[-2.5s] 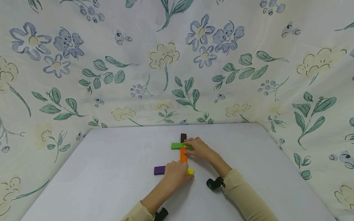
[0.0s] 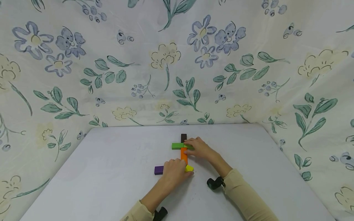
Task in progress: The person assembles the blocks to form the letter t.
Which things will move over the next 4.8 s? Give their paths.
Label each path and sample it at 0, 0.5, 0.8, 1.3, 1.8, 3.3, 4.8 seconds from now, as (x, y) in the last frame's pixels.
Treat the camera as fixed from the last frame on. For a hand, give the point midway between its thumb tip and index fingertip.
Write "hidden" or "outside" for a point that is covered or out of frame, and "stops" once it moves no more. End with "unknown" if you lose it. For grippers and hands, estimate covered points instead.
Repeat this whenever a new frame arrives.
left hand: (182, 174) (180, 175) (179, 169) (169, 168) (159, 171) (151, 170) (152, 170)

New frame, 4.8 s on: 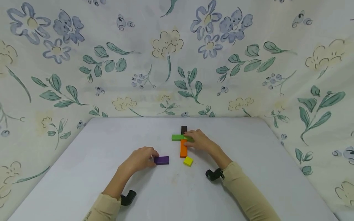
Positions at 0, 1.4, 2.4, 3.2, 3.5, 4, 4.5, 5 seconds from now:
purple rectangular block: (161, 160) (164, 159) (179, 155) (187, 156) (188, 157) (190, 156) (195, 158) (197, 160)
left hand: (151, 162) (154, 160) (169, 157) (175, 158) (177, 158) (179, 158) (184, 159) (186, 162)

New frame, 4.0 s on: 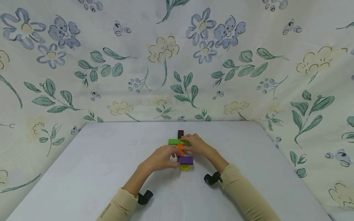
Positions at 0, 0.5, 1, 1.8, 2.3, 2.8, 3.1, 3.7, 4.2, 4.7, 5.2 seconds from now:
purple rectangular block: (185, 160) (191, 163) (192, 165) (197, 167) stops
left hand: (175, 162) (180, 163) (183, 166) (188, 167) stops

